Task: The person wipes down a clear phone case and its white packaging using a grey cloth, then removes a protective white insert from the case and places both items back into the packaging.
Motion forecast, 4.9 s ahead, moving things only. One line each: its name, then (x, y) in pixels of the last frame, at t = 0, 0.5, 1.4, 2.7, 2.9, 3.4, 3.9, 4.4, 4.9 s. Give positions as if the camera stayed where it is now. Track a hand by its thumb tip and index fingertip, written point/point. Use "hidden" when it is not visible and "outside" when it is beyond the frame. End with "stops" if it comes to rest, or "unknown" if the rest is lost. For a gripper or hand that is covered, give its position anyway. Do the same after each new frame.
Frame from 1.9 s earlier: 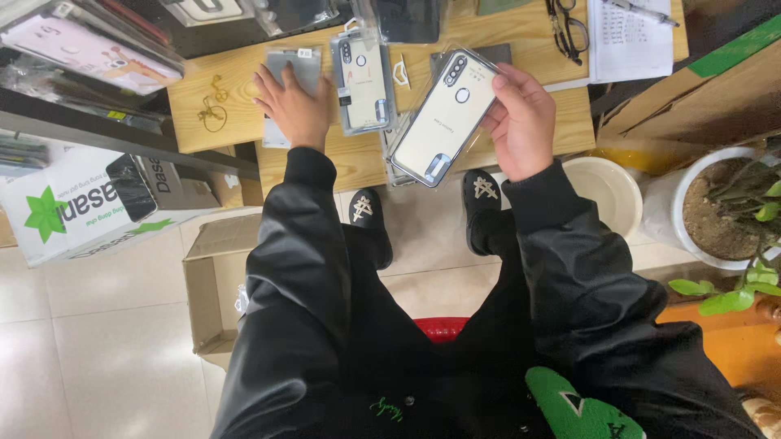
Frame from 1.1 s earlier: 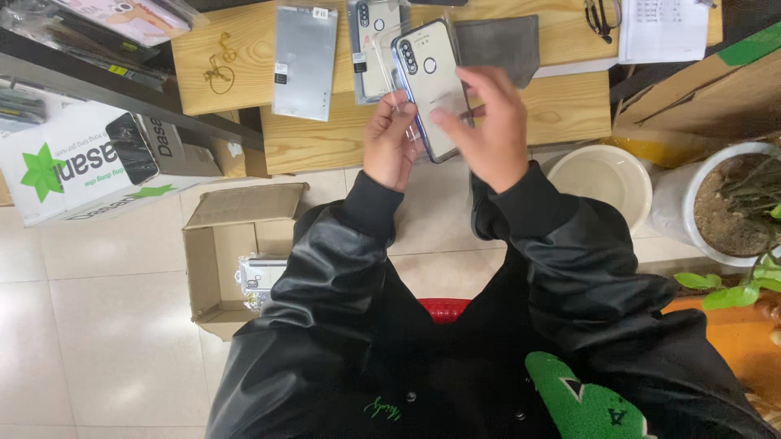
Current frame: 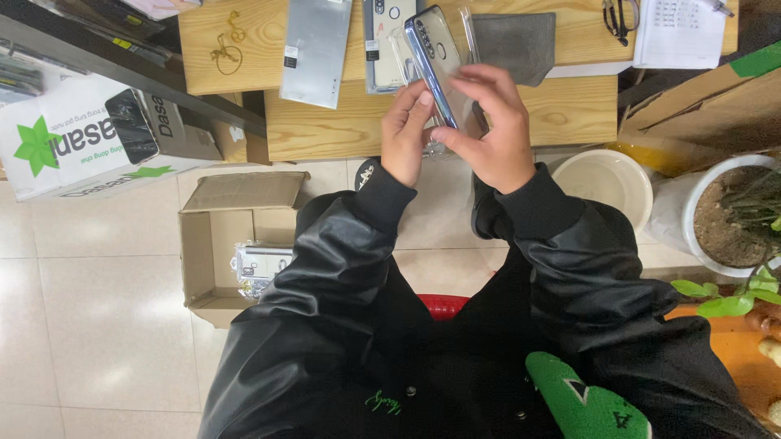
clear phone case with blue trim: (437, 68) (532, 58) (455, 119) (485, 52) (446, 62) (439, 79) (477, 75) (447, 89) (464, 85)
white card insert: (441, 68) (433, 91) (453, 128) (486, 54) (447, 64) (441, 83) (477, 77) (448, 92) (464, 89)
clear plastic tray: (433, 80) (417, 85) (450, 130) (443, 114) (427, 92) (423, 84) (440, 80) (444, 87) (464, 83)
clear and white IRIS packaging box: (316, 49) (316, 49) (316, 49) (316, 49) (316, 49) (316, 49) (316, 49) (316, 49) (318, 32)
left hand: (427, 97)/(436, 84) (407, 92)/(412, 103) (441, 113)/(446, 110) (424, 87)/(433, 90) (410, 80)/(418, 86) (422, 87)/(420, 88) (423, 101)/(385, 36) (431, 92)/(423, 55) (332, 58)/(295, 28)
right hand: (432, 127)/(450, 78) (502, 96)/(533, 19) (497, 92)/(458, 86) (525, 67)/(533, 40) (480, 100)/(491, 77) (453, 109)/(444, 103) (473, 100)/(485, 68) (462, 101)/(490, 52) (483, 84)/(486, 84)

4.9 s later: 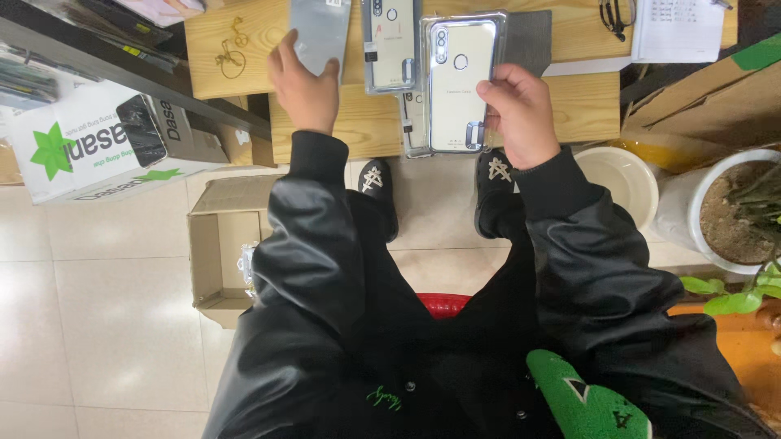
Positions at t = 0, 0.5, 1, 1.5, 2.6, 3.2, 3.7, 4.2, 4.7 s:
clear phone case with blue trim: (461, 85) (461, 82) (505, 64) (482, 98) (552, 206) (507, 292) (504, 299) (500, 298) (486, 304)
white card insert: (461, 89) (461, 87) (505, 67) (483, 100) (553, 207) (507, 292) (504, 300) (500, 298) (486, 304)
clear plastic tray: (461, 83) (463, 74) (501, 63) (477, 95) (549, 206) (507, 293) (503, 302) (499, 300) (484, 305)
clear and white IRIS packaging box: (318, 37) (325, 58) (437, 73) (431, 149) (436, 385) outside outside outside outside
left hand: (333, 62)/(297, 33) (353, 105)/(289, 58) (452, 148)/(400, 69) (423, 119)/(417, 76) (414, 311)/(429, 294) (417, 417)/(445, 392) (412, 387)/(440, 334) (432, 409)/(450, 332) (433, 416)/(433, 325)
right hand: (480, 84)/(482, 84) (481, 91)/(484, 74) (532, 63)/(521, 45) (505, 86)/(495, 78) (573, 220)/(564, 188) (530, 308)/(521, 275) (520, 313)/(512, 280) (522, 310)/(510, 272) (504, 315)/(477, 290)

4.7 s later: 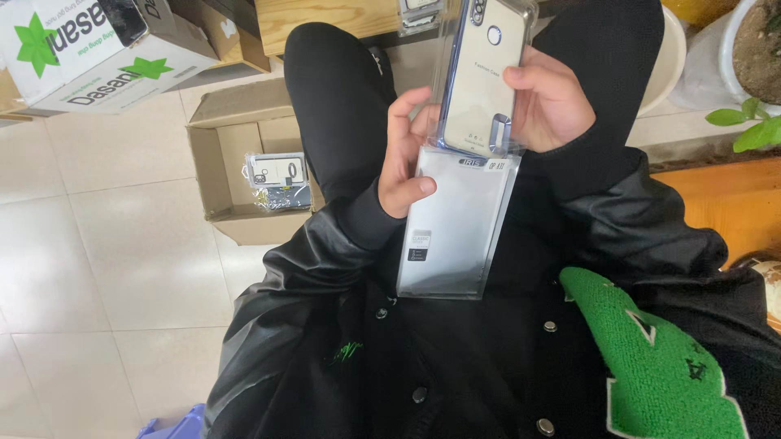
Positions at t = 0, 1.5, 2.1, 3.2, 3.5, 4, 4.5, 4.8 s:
clear phone case with blue trim: (486, 71) (457, 171) (442, 225) (435, 153) (432, 137) hidden hidden hidden
white card insert: (486, 71) (456, 177) (441, 230) (434, 157) (434, 141) hidden hidden hidden
clear plastic tray: (483, 73) (457, 167) hidden hidden hidden hidden hidden hidden
clear and white IRIS packaging box: (455, 222) (451, 221) (444, 222) (436, 142) (432, 133) (410, 155) (410, 146) (413, 147)
left hand: (433, 181)/(427, 92) (427, 144)/(408, 90) (411, 152)/(400, 133) (415, 115)/(387, 68) (482, 165)/(387, 68) (391, 139)/(402, 65) (408, 123)/(431, 75) (416, 123)/(438, 79)
right hand: (505, 74)/(476, 60) (493, 96)/(483, 85) (488, 118)/(457, 148) (474, 103)/(479, 70) (459, 127)/(466, 90) outside outside outside

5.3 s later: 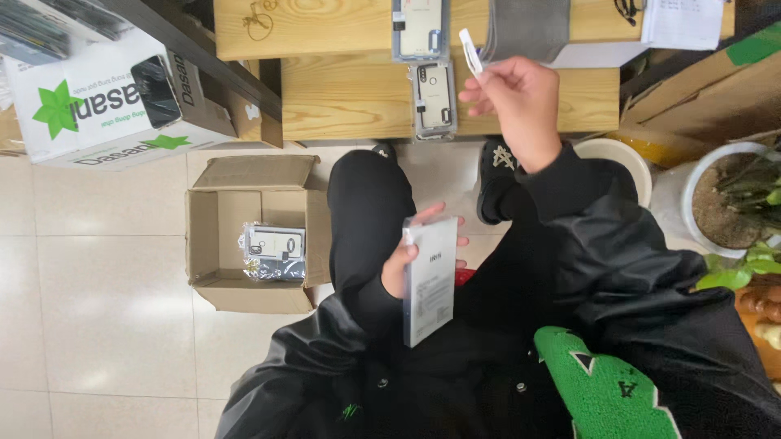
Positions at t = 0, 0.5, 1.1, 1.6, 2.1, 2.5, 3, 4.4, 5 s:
clear and white IRIS packaging box: (431, 279) (442, 322) (454, 349) (454, 341) (462, 355) (460, 338) (455, 319) (455, 324) (456, 364)
white plastic hang tab: (471, 54) (482, 280) (467, 324) (460, 333) (467, 342) (469, 296) (462, 262) (455, 255) (462, 302)
left hand: (417, 250)/(443, 207) (401, 279)/(455, 225) (458, 315)/(467, 274) (454, 333)/(438, 327) (453, 334)/(444, 339) (455, 292)/(449, 281) (453, 289)/(445, 260) (408, 254)/(460, 246) (460, 299)/(462, 293)
right hand: (479, 74)/(476, 80) (500, 273)/(504, 278) (494, 303)/(485, 314) (479, 319)/(501, 317) (488, 322)/(488, 339) (495, 281)/(503, 277) (485, 279)/(483, 262) (463, 290)/(459, 266) (473, 338)/(462, 318)

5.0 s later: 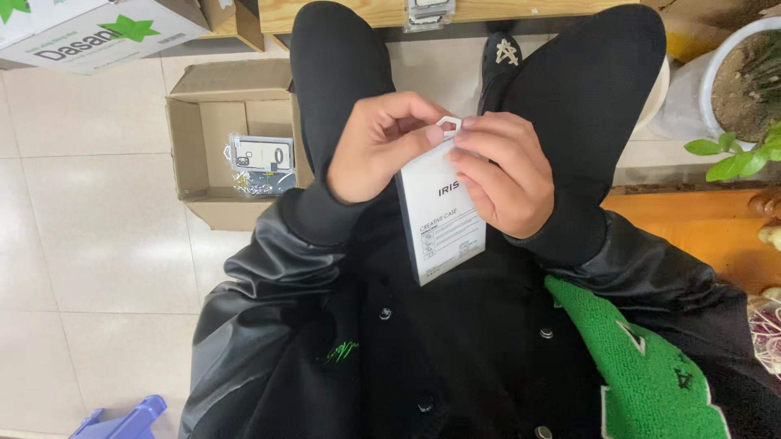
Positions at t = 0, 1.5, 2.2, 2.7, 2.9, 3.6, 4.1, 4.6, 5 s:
clear and white IRIS packaging box: (442, 207) (450, 179) (449, 182) (448, 186) (449, 184) (452, 185) (454, 210) (455, 221) (460, 212)
white plastic hang tab: (448, 126) (449, 109) (450, 105) (450, 111) (450, 107) (460, 95) (464, 124) (461, 132) (466, 123)
left hand: (447, 134)/(449, 133) (437, 127)/(424, 119) (447, 148)/(423, 126) (447, 157)/(422, 131) (448, 154)/(424, 127) (421, 135)/(477, 113) (422, 185)/(475, 117) (434, 205)/(490, 130) (426, 191)/(497, 148)
right hand: (460, 174)/(449, 158) (474, 105)/(474, 100) (458, 127)/(456, 132) (455, 138)/(454, 142) (461, 133)/(455, 136) (468, 125)/(468, 125) (485, 161)/(476, 154) (472, 165)/(467, 167) (507, 130)/(494, 137)

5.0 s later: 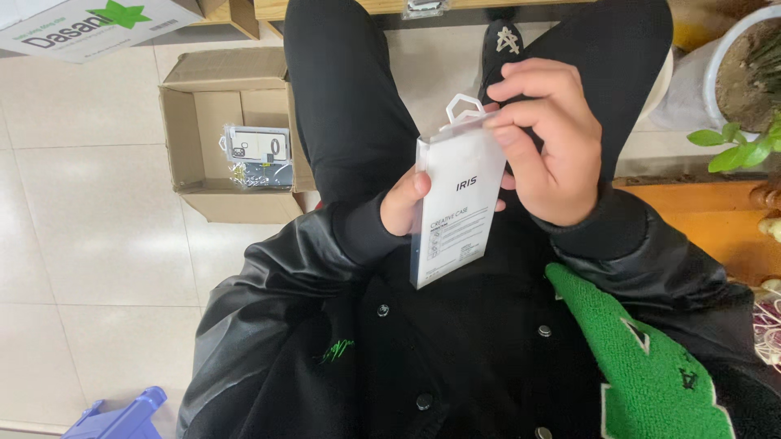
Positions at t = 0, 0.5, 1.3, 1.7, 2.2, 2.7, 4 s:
white plastic hang tab: (465, 109) (465, 110) (460, 116) (460, 121) (460, 122) (465, 118) (475, 121)
left hand: (423, 180)/(497, 136) (431, 188)/(488, 124) (428, 197)/(486, 116) (437, 202)/(484, 116) (441, 206)/(494, 124) (433, 197)/(489, 115) (447, 218)/(485, 121)
right hand: (507, 116)/(493, 124) (471, 142)/(487, 135) (484, 132)/(509, 138) (477, 146)/(492, 140) (488, 142)/(486, 144) (493, 154)/(489, 144) (479, 158)/(484, 148)

